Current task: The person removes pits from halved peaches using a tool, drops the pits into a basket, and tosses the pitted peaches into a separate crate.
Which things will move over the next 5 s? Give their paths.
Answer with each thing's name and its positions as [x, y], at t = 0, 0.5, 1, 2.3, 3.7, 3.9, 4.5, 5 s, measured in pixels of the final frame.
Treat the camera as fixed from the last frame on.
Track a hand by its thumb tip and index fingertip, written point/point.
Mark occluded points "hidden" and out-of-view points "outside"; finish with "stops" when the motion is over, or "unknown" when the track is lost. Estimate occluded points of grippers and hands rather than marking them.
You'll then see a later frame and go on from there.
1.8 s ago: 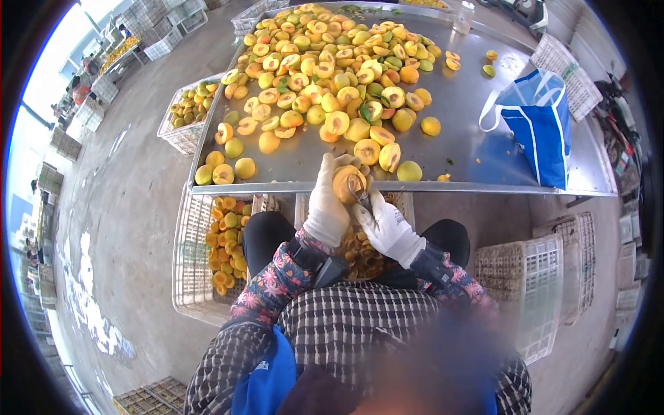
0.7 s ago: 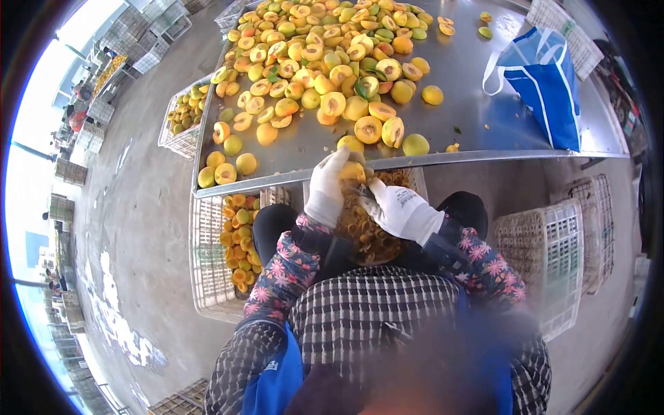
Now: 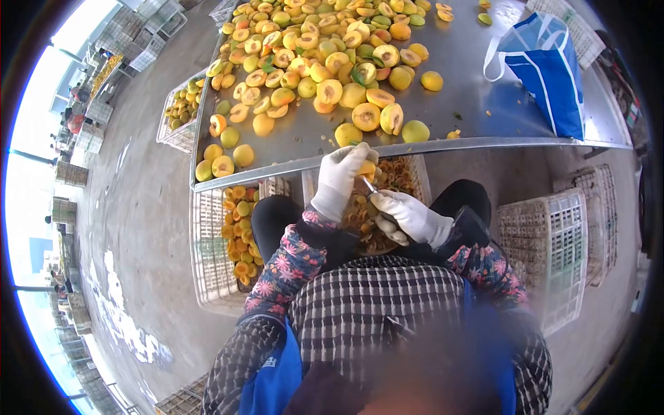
metal pitting tool: [370, 187] [389, 212] [390, 202] [360, 183] [390, 197] [390, 172] [374, 151] [335, 157]
yellow peach half: [349, 135] [349, 135] [349, 130] [349, 168] hidden hidden hidden hidden
yellow peach half: [365, 116] [365, 116] [365, 116] [365, 116] [361, 121] [352, 127] [349, 152] [342, 154]
left hand: [361, 146]/[370, 153] [254, 152]/[244, 146] [356, 129]/[343, 115] [317, 128]/[355, 148] [365, 124]/[357, 104] [355, 126]/[347, 108] [322, 140]/[338, 129] [298, 134]/[342, 130]
right hand: [375, 194]/[375, 213] [398, 226]/[395, 209] [399, 216]/[396, 197] [364, 197]/[366, 190] [397, 213]/[401, 210] [393, 190]/[395, 188] [359, 158]/[363, 139] [344, 171]/[340, 149]

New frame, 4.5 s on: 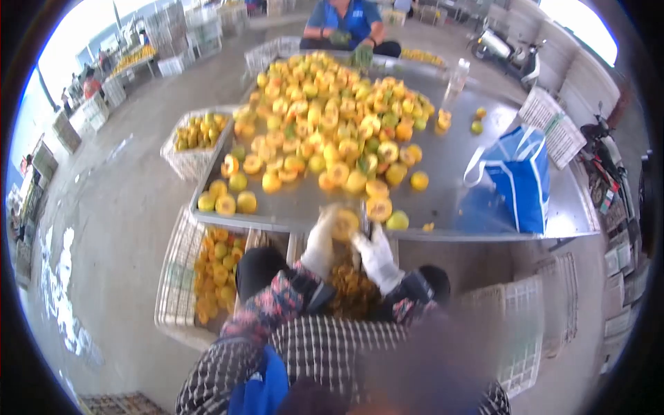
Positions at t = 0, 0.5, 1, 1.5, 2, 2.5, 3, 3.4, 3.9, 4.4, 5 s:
metal pitting tool: [366, 228] [338, 226] [348, 234] [351, 250] [353, 251] [350, 253] [355, 258] [360, 254] [361, 282] [369, 281] [380, 220]
yellow peach half: [344, 225] [334, 226] [335, 227] [341, 233] [347, 235] [351, 238] [364, 244] [369, 242] hidden hidden hidden
large yellow peach half: [379, 209] [379, 209] [379, 209] [379, 209] [379, 209] [379, 209] [379, 209] [379, 209] [379, 209] [377, 207] [351, 229]
left hand: [328, 210]/[342, 205] [311, 200]/[345, 206] [309, 199]/[336, 211] [330, 202]/[350, 225] [336, 207]/[353, 227] [342, 205]/[358, 229] [358, 212]/[364, 235] [358, 212]/[366, 232] [289, 199]/[282, 187] [382, 202]/[376, 194] [342, 205]/[357, 209]
right hand: [354, 232]/[359, 217] [342, 239]/[343, 221] [348, 248]/[354, 233] [349, 259]/[353, 247] [352, 259]/[354, 251] [350, 259]/[348, 258] [354, 265]/[353, 260] [367, 257]/[358, 275] [368, 295]/[366, 280] [375, 293]/[373, 272] [373, 234]/[377, 218]

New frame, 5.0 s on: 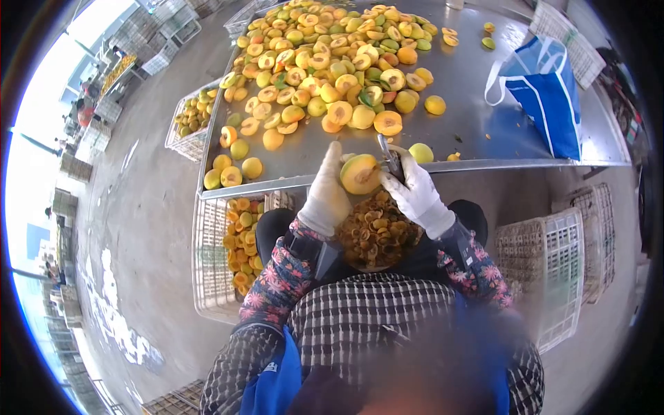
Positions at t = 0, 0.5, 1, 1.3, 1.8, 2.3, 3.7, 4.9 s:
metal pitting tool: [390, 158] [375, 166] [367, 179] [368, 190] [368, 198] [369, 203] [384, 233] [367, 183]
green-yellow peach half: [420, 154] [420, 154] [420, 154] [420, 154] [420, 154] [420, 154] [420, 154] [355, 161]
left hand: [342, 149]/[363, 150] [355, 156]/[369, 149] [339, 152]/[351, 147] [337, 157]/[350, 155] [342, 159]/[359, 161] [355, 160]/[367, 172] [366, 148]/[362, 132] [322, 137]/[350, 139]
right hand: [384, 176]/[386, 156] [373, 182]/[377, 167] [371, 196]/[375, 178] [371, 207]/[374, 186] [367, 211]/[371, 198] [370, 215]/[371, 201] [393, 244]/[387, 225] [369, 202]/[374, 181]

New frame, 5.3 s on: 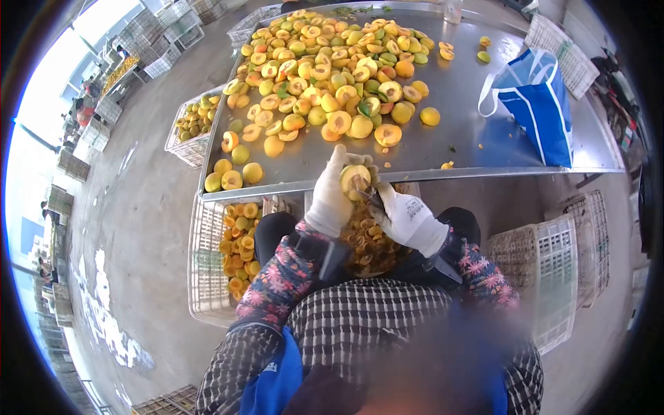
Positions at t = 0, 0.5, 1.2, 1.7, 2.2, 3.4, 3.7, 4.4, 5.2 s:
metal pitting tool: [368, 194] [371, 202] [371, 240] [370, 235] [397, 214] [369, 190] [376, 189] [394, 222] [390, 216]
green-yellow peach half: [355, 181] [362, 187] [281, 176] hidden hidden hidden hidden hidden hidden
orange-yellow peach half: [388, 135] [388, 135] [388, 135] [388, 135] [386, 136] [361, 175] [369, 175] hidden hidden
orange-yellow peach half: [339, 121] [339, 121] [339, 121] [339, 121] [339, 121] [339, 121] [339, 121] [339, 121] [355, 124]
left hand: [334, 148]/[358, 159] [357, 154]/[372, 175] [291, 171]/[290, 174] [364, 130]/[369, 111] [390, 136]/[390, 125] [356, 152]/[373, 153] [357, 150]/[371, 153] [279, 183]/[275, 177] [359, 115]/[357, 102]
right hand: [376, 212]/[377, 189] [370, 218]/[362, 219] [378, 251]/[385, 246] [376, 248]/[384, 246] [397, 226]/[401, 226] [375, 207]/[379, 190] [381, 202]/[374, 212] [403, 237]/[412, 233] [397, 231]/[403, 226]

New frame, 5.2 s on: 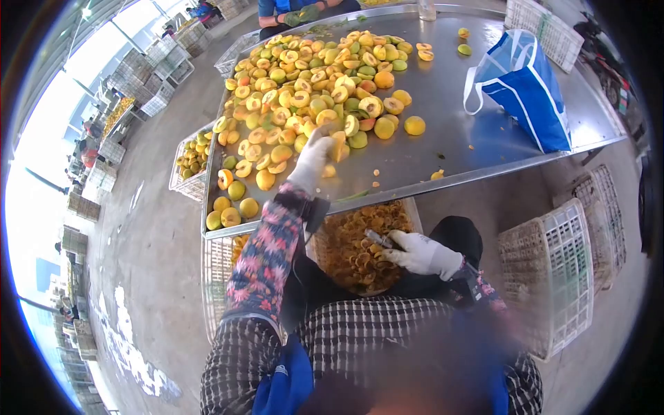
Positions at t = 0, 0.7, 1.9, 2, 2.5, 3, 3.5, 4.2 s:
metal pitting tool: [378, 239] [343, 208] [374, 260] [384, 258] [368, 250] [340, 208] [346, 220] [349, 221]
orange-yellow peach half: [336, 148] [332, 195] [287, 219] hidden hidden hidden hidden hidden
pale yellow peach half: [344, 150] [344, 150] [344, 150] [344, 150] [327, 192] [327, 194] [336, 207] [338, 207]
left hand: [336, 141]/[334, 127] [303, 185]/[324, 174] [293, 217]/[292, 212] [261, 225]/[252, 213] [330, 179]/[324, 170] [296, 175]/[324, 170] [315, 178]/[342, 187] [312, 179]/[343, 189]
right hand: [385, 253]/[393, 246] [344, 230]/[347, 213] [381, 269]/[386, 267] [389, 270]/[397, 262] [374, 263]/[381, 251] [347, 223]/[349, 206] [348, 239]/[346, 209] [347, 233]/[344, 240]

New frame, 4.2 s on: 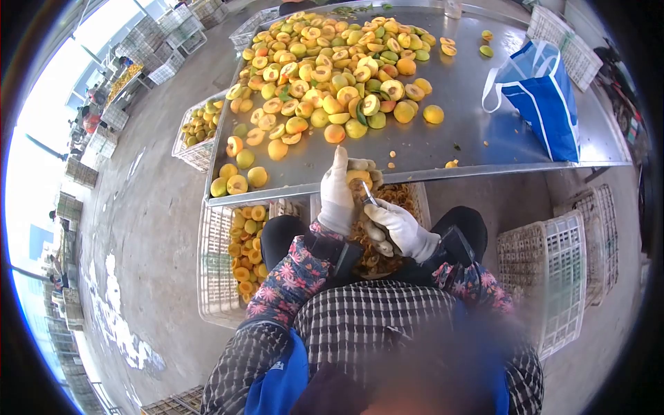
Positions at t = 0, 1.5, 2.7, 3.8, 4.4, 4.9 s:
metal pitting tool: [369, 195] [381, 223] [365, 191] [359, 190] [362, 198] [359, 201]
red-blushed peach half: [334, 133] [334, 133] [352, 178] [348, 178] [354, 180] [354, 185]
left hand: [336, 149]/[365, 163] [321, 137]/[305, 120] [332, 150]/[353, 155] [315, 156]/[349, 158] [330, 148]/[357, 162] [335, 145]/[350, 170]
right hand: [366, 207]/[362, 214] [388, 237]/[396, 229] [371, 206]/[374, 182] [360, 206]/[367, 187] [362, 214]/[365, 196] [368, 208]/[360, 226]

